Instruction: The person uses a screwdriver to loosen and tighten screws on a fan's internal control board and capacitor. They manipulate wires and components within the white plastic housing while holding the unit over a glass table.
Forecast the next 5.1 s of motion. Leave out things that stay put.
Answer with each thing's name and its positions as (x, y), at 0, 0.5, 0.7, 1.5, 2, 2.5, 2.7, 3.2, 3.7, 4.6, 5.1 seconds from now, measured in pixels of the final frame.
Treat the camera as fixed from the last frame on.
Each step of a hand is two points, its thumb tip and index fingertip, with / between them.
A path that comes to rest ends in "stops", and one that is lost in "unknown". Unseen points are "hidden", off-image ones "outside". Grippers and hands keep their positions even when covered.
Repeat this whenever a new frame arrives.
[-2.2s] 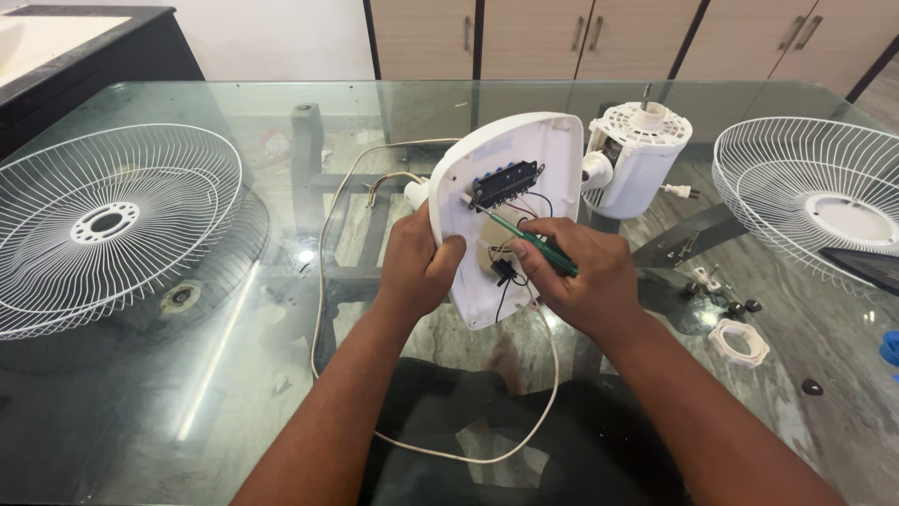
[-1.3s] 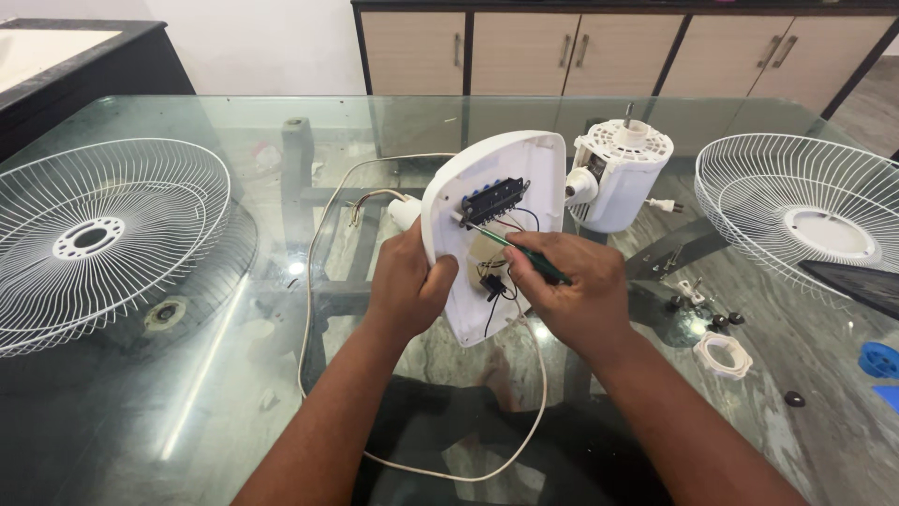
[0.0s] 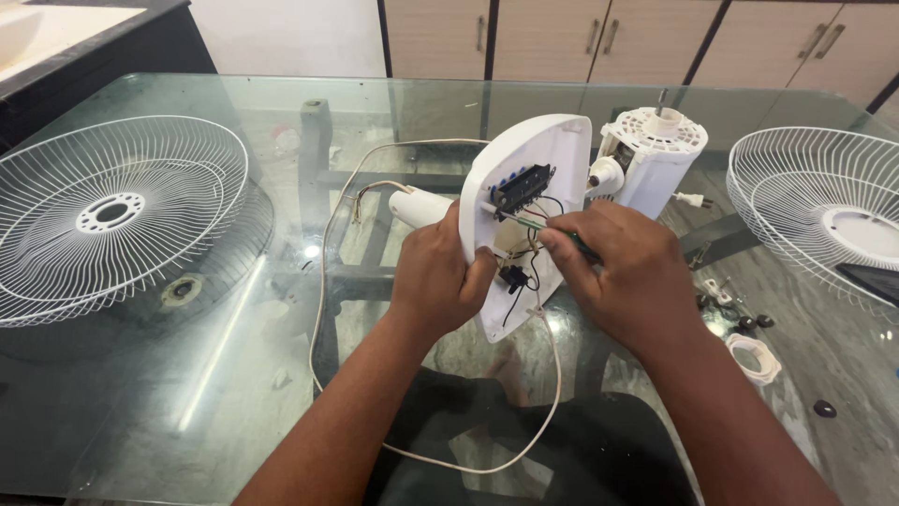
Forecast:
green-handled screwdriver: (553, 233) (548, 231) (544, 232) (530, 230) (529, 233) (538, 228) (534, 228) (538, 236) (530, 238) (535, 238) (537, 241)
left hand: (485, 250)/(481, 224) (491, 254)/(480, 200) (491, 254)/(482, 199) (481, 248)/(481, 215) (476, 245)/(477, 205) (478, 246)/(478, 211) (478, 247)/(479, 210) (483, 216)/(482, 219) (482, 231)/(485, 216) (481, 219)/(480, 221) (483, 221)/(480, 219)
right hand: (540, 244)/(555, 226) (545, 246)/(552, 225) (546, 249)/(547, 225) (523, 237)/(532, 225) (519, 243)/(527, 225) (522, 233)/(532, 226) (520, 237)/(533, 226) (522, 234)/(529, 221) (514, 242)/(530, 224) (522, 226)/(537, 213) (519, 240)/(535, 223)

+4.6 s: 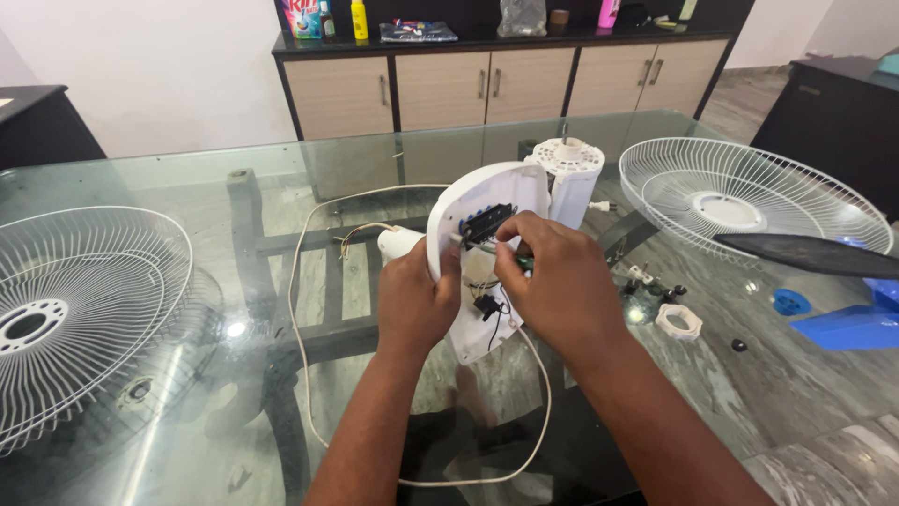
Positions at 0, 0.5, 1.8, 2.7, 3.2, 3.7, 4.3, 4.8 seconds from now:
green-handled screwdriver: (508, 254) (512, 256) (487, 254) (487, 246) (484, 257) (520, 260) (677, 236) (608, 270)
left hand: (454, 248)/(451, 251) (457, 250)/(452, 249) (456, 252)/(453, 249) (458, 255)/(453, 249) (455, 256)/(452, 253) (454, 258)/(451, 253) (444, 257)/(436, 249) (439, 254)/(434, 245)
right hand: (496, 246)/(505, 234) (497, 259)/(507, 242) (469, 252)/(478, 240) (476, 250)/(483, 235) (474, 258)/(476, 235) (505, 254)/(514, 247) (658, 230)/(665, 224) (602, 279)/(604, 269)

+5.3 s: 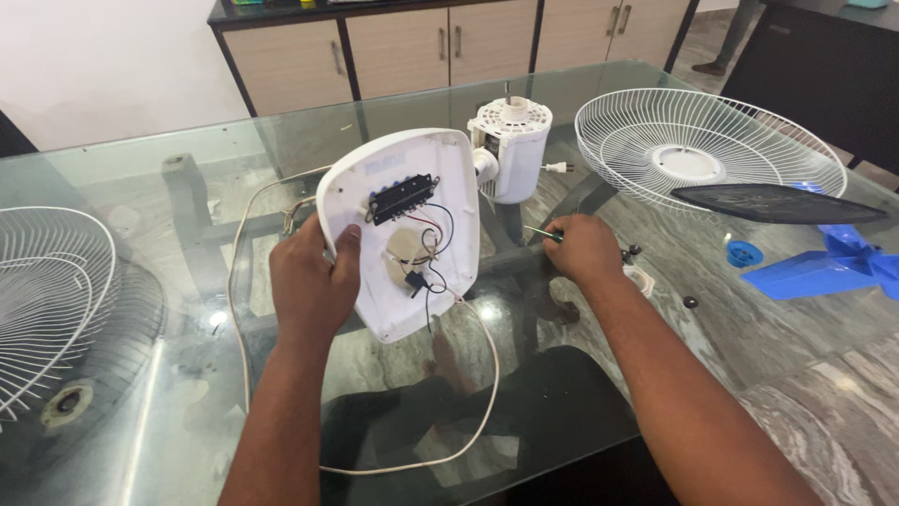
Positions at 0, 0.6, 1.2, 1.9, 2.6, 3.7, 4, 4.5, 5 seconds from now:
white plastic fan base: (403, 231) (403, 229) (408, 226) (385, 244) (382, 246) (385, 248) (384, 246) stops
green-handled screwdriver: (552, 236) (591, 192) (511, 171) (490, 195) (466, 203) (466, 208) (464, 210) (468, 205) (483, 193)
left hand: (353, 228)/(346, 221) (352, 237)/(327, 197) (246, 185)/(243, 138) (398, 171)/(386, 141) (393, 179)/(389, 181) (426, 133)/(385, 172) (426, 135)/(385, 164) (445, 137)/(415, 148) (438, 147)/(412, 165)
right hand: (546, 243)/(548, 234) (583, 185)/(581, 185) (487, 156)/(498, 142) (468, 185)/(477, 182) (451, 207)/(459, 193) (449, 206)/(457, 199) (447, 211)/(453, 202) (445, 204)/(454, 195) (464, 181)/(469, 196)

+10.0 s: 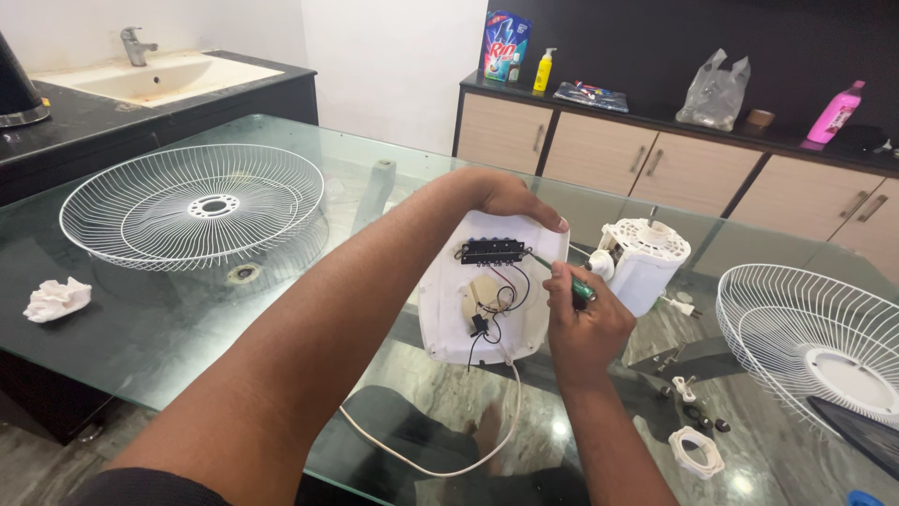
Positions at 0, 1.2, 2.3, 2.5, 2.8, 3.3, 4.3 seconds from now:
left hand: (562, 232)/(532, 229) (564, 239)/(522, 234) (533, 240)/(526, 232) stops
right hand: (557, 264)/(558, 267) (549, 269)/(552, 264) (559, 259)/(579, 268) (560, 263)/(580, 269) (557, 277)/(572, 272) (556, 262)/(567, 279) (554, 264)/(561, 282)

